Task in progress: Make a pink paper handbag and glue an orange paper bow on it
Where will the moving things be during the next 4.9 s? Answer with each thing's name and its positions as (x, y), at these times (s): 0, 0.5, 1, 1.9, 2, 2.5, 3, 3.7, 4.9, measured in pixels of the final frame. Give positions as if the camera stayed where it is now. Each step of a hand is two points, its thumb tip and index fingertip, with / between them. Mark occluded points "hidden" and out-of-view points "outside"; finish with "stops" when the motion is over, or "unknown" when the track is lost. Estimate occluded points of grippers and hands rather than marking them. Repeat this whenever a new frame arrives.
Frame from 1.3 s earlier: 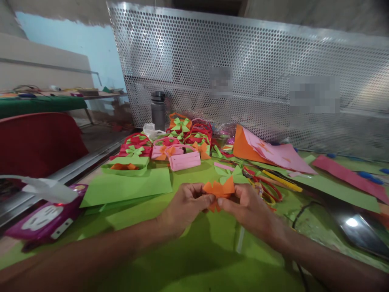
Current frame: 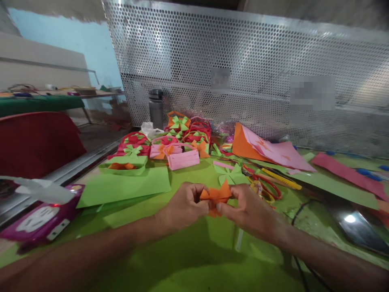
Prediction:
orange paper bow: (216, 196) (211, 189) (213, 189) (209, 186) (209, 185) (211, 186) (213, 185) (204, 181) (202, 177)
yellow hot glue gun: (257, 191) (257, 191) (257, 191) (257, 191) (257, 191) (257, 191) (257, 191) (257, 191) (268, 185)
left hand: (219, 207)/(216, 208) (214, 195)/(213, 199) (218, 196)/(217, 198) (213, 192)/(212, 196) (213, 192)/(213, 195) (213, 192)/(213, 195) (213, 190)/(212, 195) (206, 187)/(202, 186) (206, 182)/(207, 186)
right hand: (219, 204)/(213, 206) (211, 207)/(209, 199) (213, 202)/(205, 200) (211, 207)/(207, 199) (211, 205)/(206, 200) (214, 201)/(209, 202) (214, 200)/(207, 198) (258, 164)/(256, 168) (270, 195)/(269, 182)

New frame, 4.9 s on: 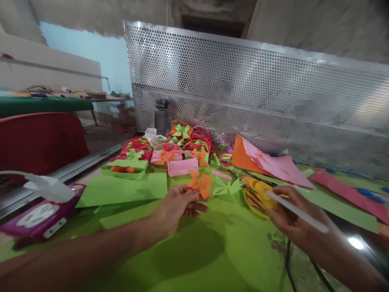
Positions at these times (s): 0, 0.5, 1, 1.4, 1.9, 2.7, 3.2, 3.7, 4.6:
orange paper bow: (200, 186) (202, 188) (206, 193) (209, 195) (209, 195) (211, 196) stops
yellow hot glue gun: (263, 197) (285, 213) (247, 232) (244, 231) (244, 233) (245, 235) stops
left hand: (203, 191)/(204, 194) (205, 193)/(205, 197) (209, 200)/(207, 203) (210, 202)/(210, 205) (208, 203)/(209, 203) (212, 202)/(211, 203) (210, 202)/(211, 203) (212, 204)/(212, 204) (212, 204)/(212, 207)
right hand: (266, 208)/(265, 195) (263, 232)/(257, 218) (244, 248)/(246, 249) (248, 246)/(249, 252) (248, 249)/(250, 252) (243, 255)/(255, 259) (245, 260)/(255, 259) (244, 259)/(255, 260) (241, 260)/(259, 260)

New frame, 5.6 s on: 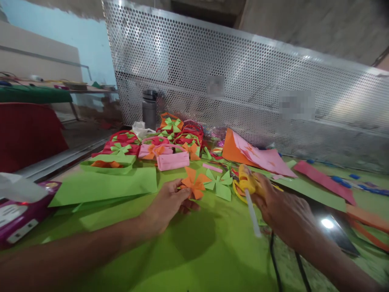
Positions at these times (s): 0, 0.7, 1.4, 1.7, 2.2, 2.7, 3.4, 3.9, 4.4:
orange paper bow: (194, 184) (198, 190) (210, 207) (210, 209) (209, 220) stops
yellow hot glue gun: (247, 183) hidden hidden (240, 192) stops
left hand: (196, 190)/(194, 191) (201, 195)/(197, 197) (211, 215)/(211, 217) (209, 216)/(213, 216) (214, 221)/(210, 226) stops

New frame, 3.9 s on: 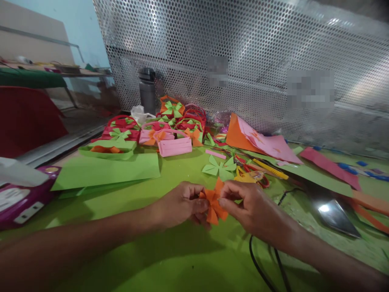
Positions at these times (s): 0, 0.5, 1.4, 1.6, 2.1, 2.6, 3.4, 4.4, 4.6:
right hand: (222, 199)/(228, 208) (222, 203)/(225, 210) (223, 200)/(229, 209) (223, 200)/(230, 209) (226, 202)/(233, 210) (224, 202)/(230, 211) (228, 186)/(228, 190) (220, 204)/(222, 213) (219, 204)/(222, 213)

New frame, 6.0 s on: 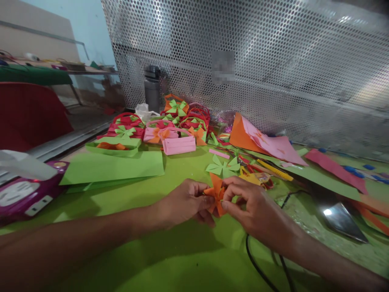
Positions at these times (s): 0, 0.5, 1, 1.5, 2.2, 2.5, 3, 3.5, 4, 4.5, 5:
orange paper bow: (216, 195) (216, 195) (216, 195) (216, 195) (215, 192) (216, 191) (219, 191) (220, 185) (217, 183) (218, 183) (216, 197)
left hand: (227, 201)/(218, 210) (226, 202)/(218, 211) (226, 202)/(218, 211) (225, 208)/(220, 210) (218, 204)/(221, 203) (223, 206)/(221, 206) (227, 204)/(221, 199) (220, 193)/(218, 195) (217, 188)/(214, 192) (217, 188)/(214, 192) (213, 196)/(207, 205)
right hand: (226, 200)/(228, 210) (226, 200)/(227, 208) (226, 201)/(229, 208) (226, 202)/(229, 208) (225, 189)/(221, 182) (219, 201)/(216, 175) (223, 197)/(217, 175) (222, 188)/(223, 166) (220, 188)/(222, 165) (220, 189)/(222, 166) (222, 186)/(219, 176)

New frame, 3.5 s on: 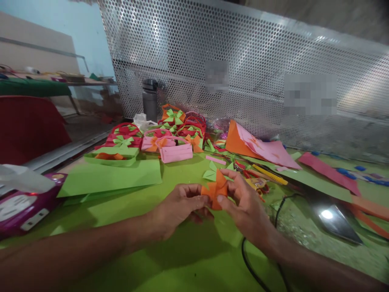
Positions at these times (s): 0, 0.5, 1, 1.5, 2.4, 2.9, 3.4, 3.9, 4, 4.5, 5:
orange paper bow: (216, 191) (213, 190) (214, 190) (213, 204) (214, 190) (210, 195) (214, 200) (211, 200) (210, 200) (210, 202) (209, 203)
left hand: (216, 199)/(215, 201) (213, 194)/(210, 198) (213, 195)/(211, 199) (210, 203)/(204, 212) (214, 191)/(213, 194) (210, 190)/(212, 195) (211, 188)/(215, 198) (216, 199)/(213, 203) (216, 199)/(213, 203) (214, 201)/(215, 203) (215, 202)/(216, 204)
right hand: (218, 195)/(219, 173) (216, 195)/(217, 172) (215, 196)/(218, 173) (218, 192)/(215, 183) (222, 183)/(219, 189) (218, 189)/(215, 183) (219, 190)/(217, 187) (219, 187)/(213, 189) (217, 191)/(213, 190) (219, 196)/(213, 192) (220, 198)/(212, 199)

